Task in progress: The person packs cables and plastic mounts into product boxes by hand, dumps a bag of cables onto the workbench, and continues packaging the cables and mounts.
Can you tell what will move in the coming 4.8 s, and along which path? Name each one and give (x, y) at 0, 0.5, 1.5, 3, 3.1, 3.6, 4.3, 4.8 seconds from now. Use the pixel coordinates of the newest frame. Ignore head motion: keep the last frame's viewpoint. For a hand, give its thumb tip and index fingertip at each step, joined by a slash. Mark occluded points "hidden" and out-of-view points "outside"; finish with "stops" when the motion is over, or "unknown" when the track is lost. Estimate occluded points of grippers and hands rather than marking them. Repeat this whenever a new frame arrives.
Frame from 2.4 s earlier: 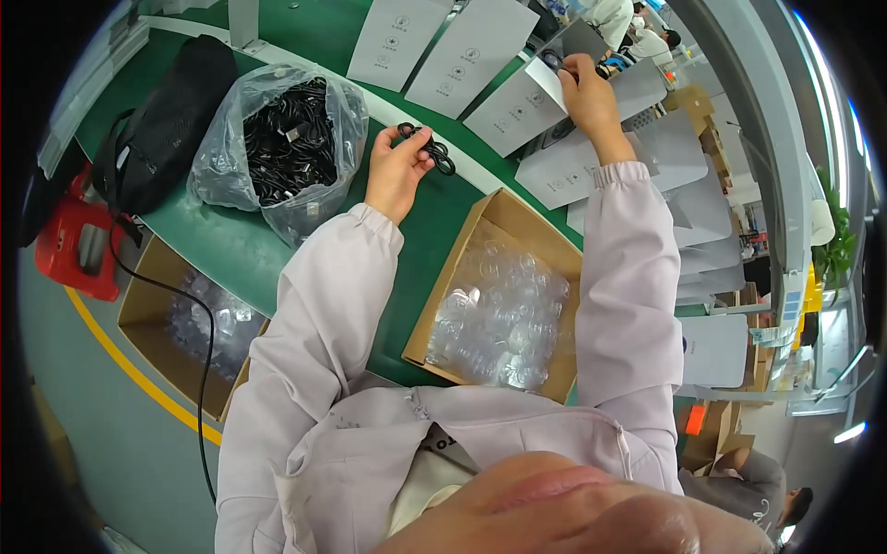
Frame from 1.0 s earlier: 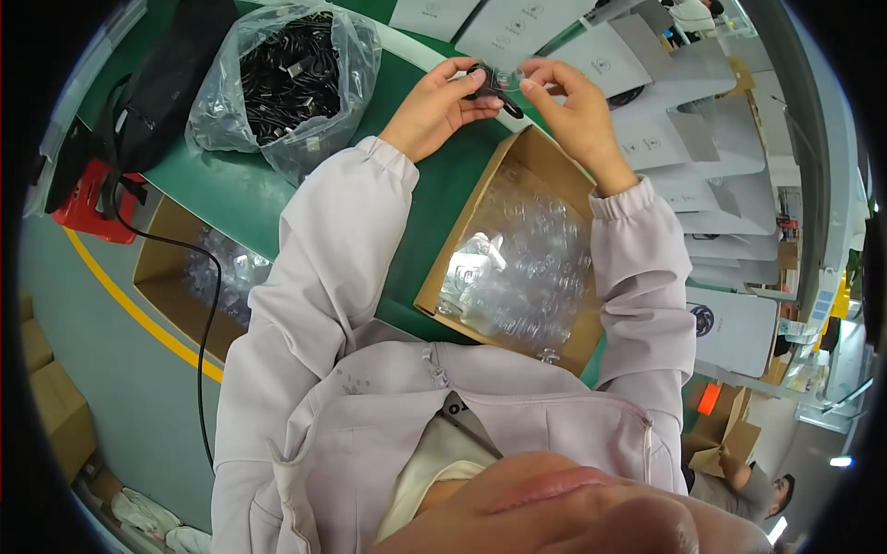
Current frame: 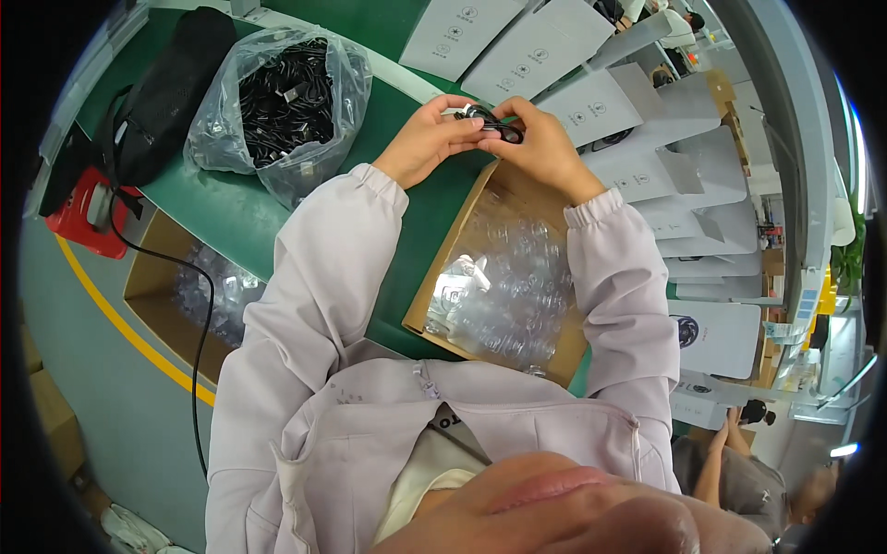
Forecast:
coiled black USB cable: (499, 129) (513, 115) hidden hidden hidden hidden hidden hidden
coiled black USB cable: (468, 115) (470, 115) hidden (491, 121) (491, 120) (489, 122) (670, 41) (606, 68)
clear plastic mount: (485, 120) (505, 119) hidden hidden hidden hidden hidden hidden
clear plastic mount: hidden hidden hidden hidden hidden (531, 142) (661, 37) (602, 65)
right hand: (488, 144)/(499, 120) (507, 122)/(504, 109) (611, 22)/(604, 31) (503, 201)/(508, 190) (506, 200)/(511, 195) (545, 138)/(550, 136) (688, 44)/(675, 39) (601, 82)/(598, 75)

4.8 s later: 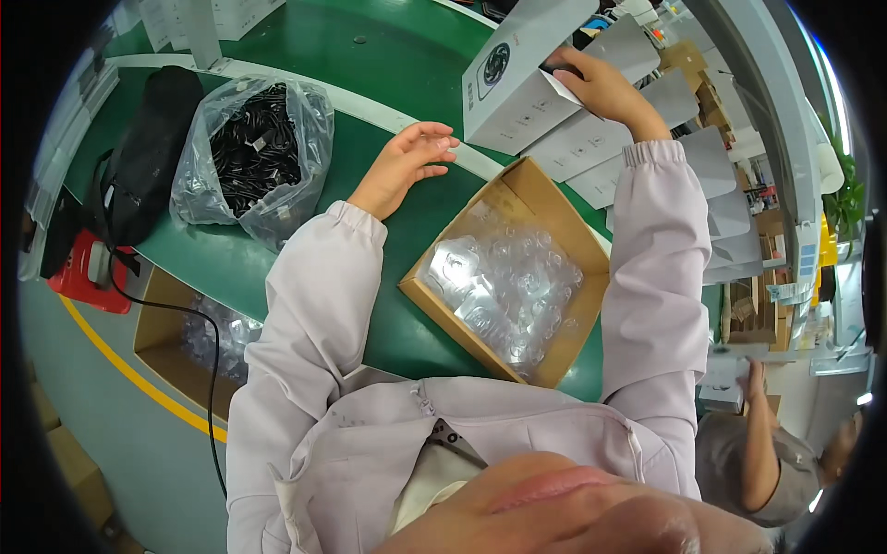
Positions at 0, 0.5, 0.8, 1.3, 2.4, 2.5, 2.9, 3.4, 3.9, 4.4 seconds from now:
large clear plastic bag: (254, 157) (254, 157) (254, 157) (255, 162) (273, 190) (271, 193) (264, 162) (264, 185) (262, 144) (261, 125)
pile of black USB cables: (255, 147) (255, 147) (255, 147) (236, 138) (259, 169) (264, 173) (267, 165) (269, 186) (271, 154) (261, 129)
left hand: (443, 136)/(450, 132) (434, 137)/(443, 132) (457, 178)/(445, 148) (222, 166)/(174, 155) (198, 244)/(173, 253) (182, 232)/(158, 244) (157, 92)/(143, 134) (132, 177)/(139, 191) (153, 79)/(158, 103) (156, 72)/(173, 66)
right hand: (557, 78)/(554, 71) (565, 101)/(571, 83) (569, 125)/(596, 89) (544, 277)/(542, 262) (360, 192)/(382, 177) (374, 168)/(406, 157) (367, 8)/(385, 33) (328, 103)/(351, 93) (374, 18)/(375, 39) (288, 100)/(295, 92)

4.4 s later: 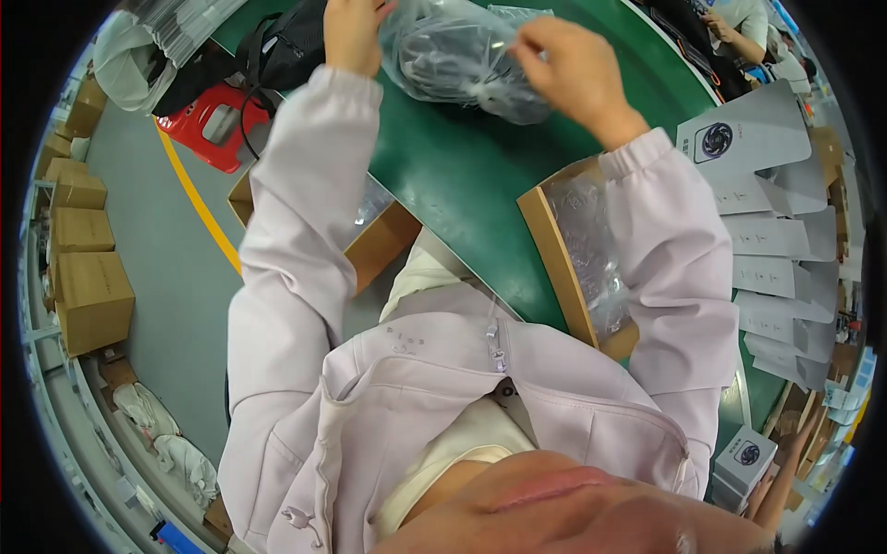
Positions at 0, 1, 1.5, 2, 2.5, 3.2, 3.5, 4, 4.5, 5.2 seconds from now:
shallow cardboard box of clear mounts: (582, 252) (582, 252) (582, 252) (582, 252) (582, 252) (582, 252) (592, 244) (585, 233) (594, 238) (592, 241)
large clear plastic bag: (464, 58) (696, 69) (669, 107) stops
pile of black USB cables: (457, 62) (475, 87) (474, 93) (462, 112) (463, 109) (453, 85) stops
coiled black USB cable: hidden hidden hidden hidden (605, 126) (614, 135) (654, 187) (669, 253) (668, 235) (683, 285)
left hand: outside (336, 21)/(348, 18) (409, 6)/(401, 1) outside/(421, 6) outside/(414, 5) (326, 19)/(342, 28) (456, 15)/outside (571, 262)/(586, 235) (613, 218)/(608, 215) (553, 231)/(560, 216)
right hand: (517, 47)/(524, 43) outside (501, 12)/(508, 7) (482, 37)/(485, 34) (600, 105)/(601, 103) (615, 139)/(622, 133) (656, 189)/(662, 184) (661, 254)/(663, 243) (668, 235)/(674, 233) (670, 294)/(678, 294)

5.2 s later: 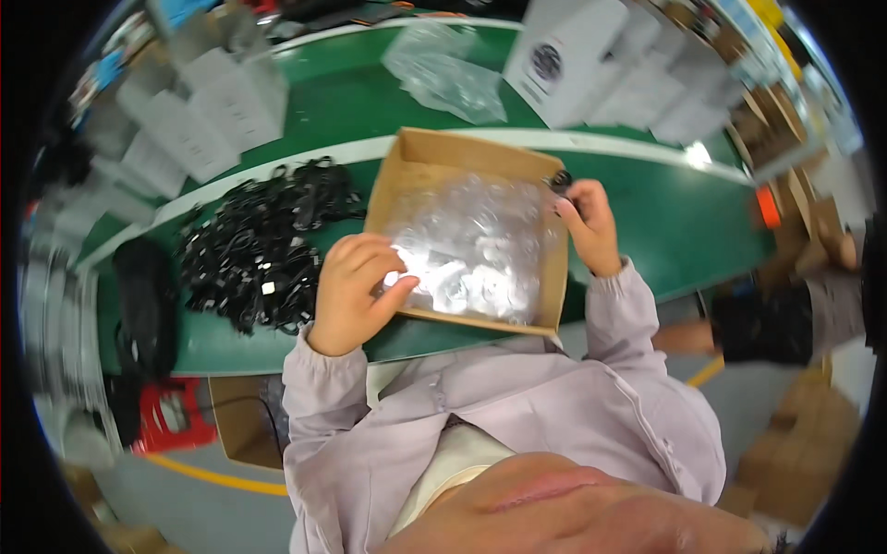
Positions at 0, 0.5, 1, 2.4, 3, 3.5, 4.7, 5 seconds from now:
shallow cardboard box of clear mounts: (468, 233) (460, 233) (451, 242) (452, 217) (456, 219) (454, 220) (480, 216) (454, 223)
coiled black USB cable: (561, 186) (532, 185) (545, 169) (557, 167) (548, 162) (546, 162) (552, 148) (546, 149)
left hand: (408, 281)/(399, 266) (412, 308)/(401, 306) (373, 263)/(370, 242) (386, 163)/(377, 141) (386, 163)/(373, 143) (382, 163)/(370, 143) unknown
right hand: (559, 204)/(566, 195) (533, 198)/(541, 188) (561, 164)/(531, 150) (565, 171)/(545, 162) (556, 163)/(539, 160) (554, 162)/(535, 160) (563, 149)/(537, 148) (552, 149)/(528, 149)

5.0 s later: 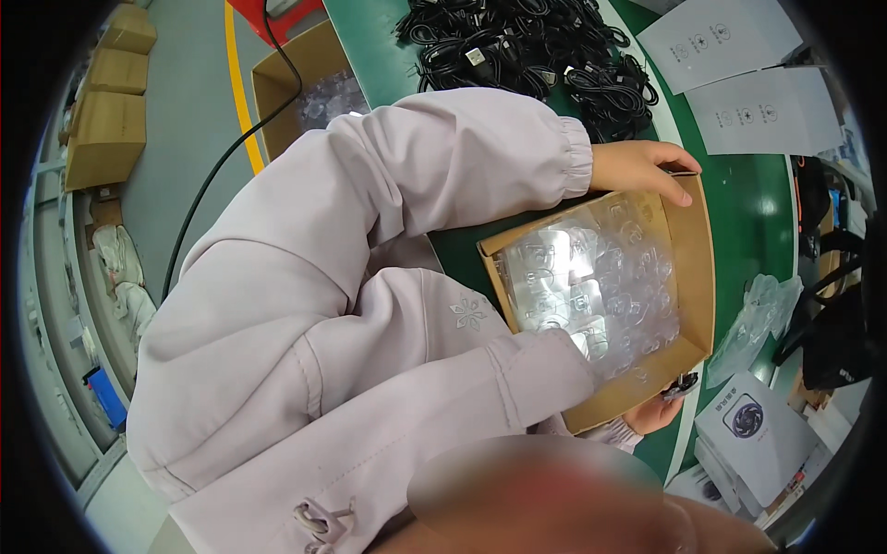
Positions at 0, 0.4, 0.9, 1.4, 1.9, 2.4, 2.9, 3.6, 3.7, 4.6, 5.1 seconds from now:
shallow cardboard box of clear mounts: (607, 298) (602, 288) (630, 297) (625, 282) (617, 287) (621, 285) (629, 305) stops
coiled black USB cable: (679, 386) (667, 377) (862, 237) (819, 195) (822, 174) hidden hidden hidden hidden hidden hidden
coiled black USB cable: hidden hidden hidden hidden hidden hidden hidden (648, 123) (660, 125) (692, 186) (869, 283)
clear plastic mount: hidden hidden hidden hidden hidden hidden hidden (633, 223) (657, 213) (688, 195) (865, 275)
left hand: (686, 206)/(694, 176) (667, 197)/(683, 174) (677, 206)/(693, 179) (676, 213)/(691, 186) (672, 213)/(687, 187) (681, 217)/(701, 181) (636, 159)/(652, 134) (667, 113)/(675, 103) (676, 108)/(685, 97) (672, 181)/(695, 161) (671, 135)/(681, 111)
right hand: (679, 394)/(680, 366) (670, 391)/(680, 367) (853, 234)/(849, 223) (805, 193)/(821, 202) (828, 189)/(840, 173) (805, 180)/(811, 184) (618, 244)/(656, 209) (649, 220)/(649, 224) (672, 214)/(670, 210) (676, 206)/(695, 181) (862, 276)/(869, 270)

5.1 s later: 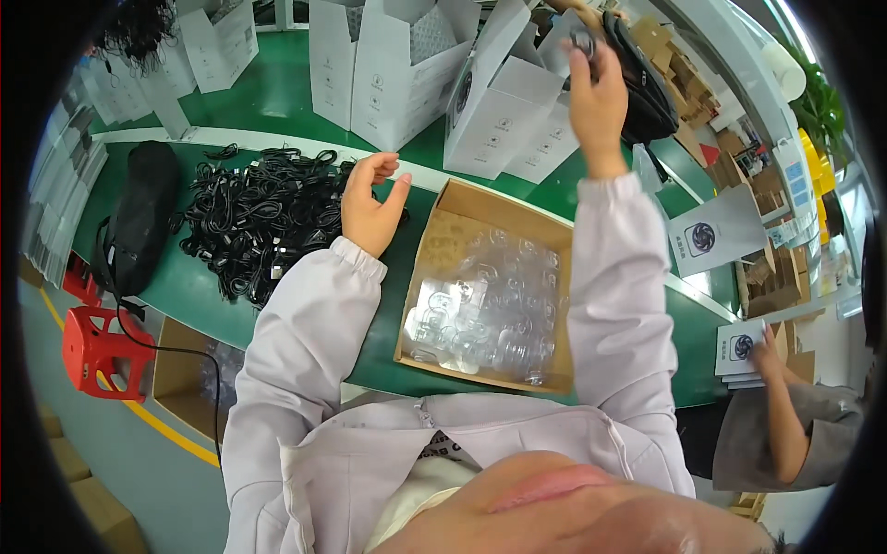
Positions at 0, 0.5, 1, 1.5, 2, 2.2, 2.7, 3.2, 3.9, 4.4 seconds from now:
coiled black USB cable: (583, 46) (534, 91) hidden hidden hidden hidden hidden hidden hidden hidden
clear plastic mount: (577, 48) (527, 91) hidden hidden hidden hidden hidden hidden hidden hidden
coiled black USB cable: hidden hidden (400, 208) (396, 195) (427, 184) (434, 187) (543, 45) (494, 64) hidden hidden
clear plastic mount: hidden hidden hidden (474, 262) (454, 211) (444, 193) (532, 42) (488, 65) hidden hidden
left hand: (405, 179)/(393, 159) (404, 174)/(394, 156) (413, 220)/(399, 211) (408, 162)/(405, 154) (419, 175)/(428, 157) (443, 204)/(445, 170) (413, 183)/(395, 147) (398, 170)/(375, 143) (383, 198)/(378, 170) (389, 174)/(389, 163)
right hand: (574, 53)/(576, 42) (548, 99)/(542, 86) (533, 103)/(541, 107) (478, 275)/(463, 253) (458, 205)/(453, 208) (453, 191)/(453, 182) (530, 46)/(546, 32) (499, 68)/(511, 61) (506, 81)/(507, 84) (455, 186)/(467, 172)

